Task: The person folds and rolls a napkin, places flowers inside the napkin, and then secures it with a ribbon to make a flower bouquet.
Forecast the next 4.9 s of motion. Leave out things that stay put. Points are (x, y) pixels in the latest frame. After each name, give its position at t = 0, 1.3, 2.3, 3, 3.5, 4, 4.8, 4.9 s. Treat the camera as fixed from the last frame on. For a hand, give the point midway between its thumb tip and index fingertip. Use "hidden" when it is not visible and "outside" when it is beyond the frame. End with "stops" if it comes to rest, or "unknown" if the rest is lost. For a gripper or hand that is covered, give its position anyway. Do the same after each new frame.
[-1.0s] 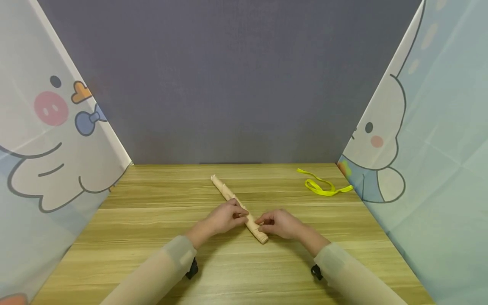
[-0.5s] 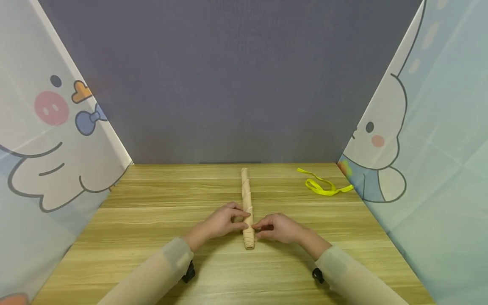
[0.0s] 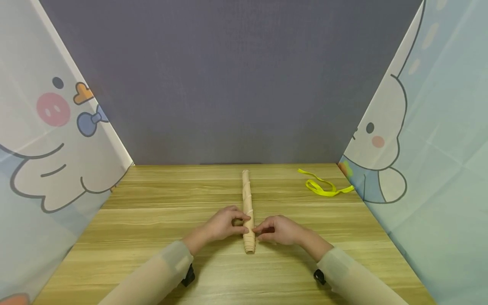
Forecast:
yellow ribbon: (321, 191) (321, 191) (307, 183) (287, 181) (261, 179) (247, 177) (258, 175) (257, 177)
left hand: (249, 230) (249, 234) (248, 234) (248, 233) (249, 232) (261, 205) (246, 202) (242, 200)
right hand: (255, 241) (307, 197) (312, 192) (295, 180) (277, 180) (268, 179) (286, 179) (287, 181)

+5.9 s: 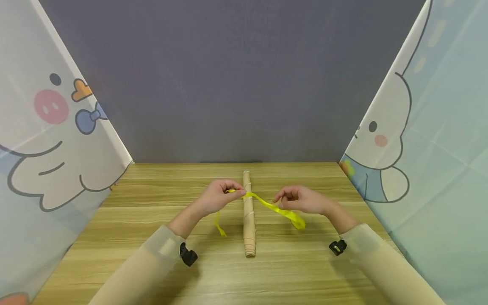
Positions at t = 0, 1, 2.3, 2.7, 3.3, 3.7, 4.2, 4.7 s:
yellow ribbon: (261, 200) (252, 198) (252, 195) (253, 186) (250, 169) (248, 170) (252, 176) (251, 177)
left hand: (243, 196) (237, 195) (227, 196) (228, 189) (233, 173) (238, 174) (243, 186) (242, 189)
right hand: (279, 207) (255, 204) (275, 198) (274, 189) (263, 173) (255, 176) (252, 183) (249, 187)

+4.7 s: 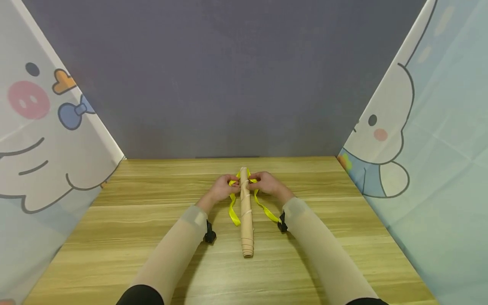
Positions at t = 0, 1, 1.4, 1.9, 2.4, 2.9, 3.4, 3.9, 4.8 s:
yellow ribbon: (249, 174) (249, 176) (249, 178) (250, 178) (251, 180) (249, 180) (250, 183) (250, 186) (251, 188)
left hand: (239, 186) (239, 188) (239, 190) (241, 190) (242, 196) (241, 199) (241, 202) (242, 204) (244, 205)
right hand: (246, 183) (246, 189) (246, 190) (245, 191) (245, 194) (246, 197) (247, 200) (248, 202) (248, 206)

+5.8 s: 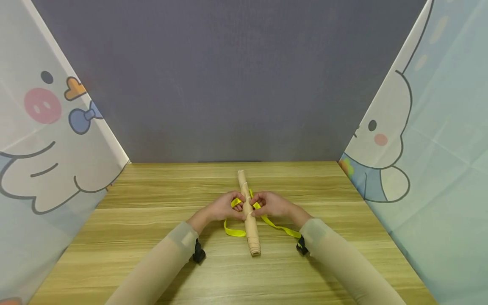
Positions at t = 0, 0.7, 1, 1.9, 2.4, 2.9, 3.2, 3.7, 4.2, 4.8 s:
left hand: (244, 214) (246, 220) (245, 219) (243, 221) (242, 227) (242, 231) (241, 228) (220, 212) (203, 204) (191, 203)
right hand: (250, 214) (250, 218) (250, 220) (249, 222) (250, 227) (250, 230) (251, 229) (270, 214) (289, 203) (300, 205)

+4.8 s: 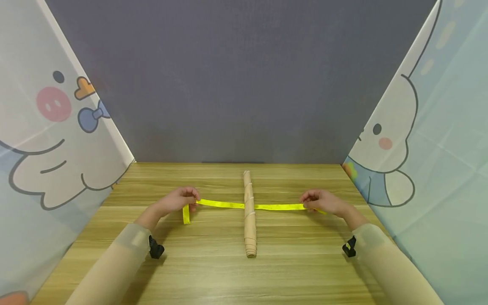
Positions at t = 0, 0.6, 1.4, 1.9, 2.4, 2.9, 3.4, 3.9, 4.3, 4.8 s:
yellow ribbon: (255, 207) (255, 206) (256, 205) (256, 206) (257, 203) (250, 195) (249, 194) (250, 199) stops
left hand: (195, 203) (196, 190) (208, 185) (219, 180) (236, 177) (249, 182) (249, 183) (243, 180) (228, 184) (216, 195)
right hand: (304, 207) (302, 197) (293, 189) (284, 187) (268, 185) (253, 181) (250, 179) (257, 188) (274, 191) (283, 195)

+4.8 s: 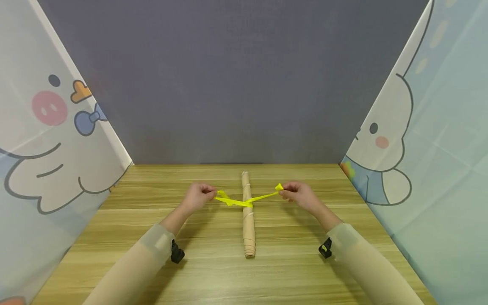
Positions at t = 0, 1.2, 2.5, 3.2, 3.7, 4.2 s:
left hand: (214, 196) (211, 204) (234, 182) (241, 182) (248, 201) (247, 202)
right hand: (280, 195) (279, 189) (263, 182) stops

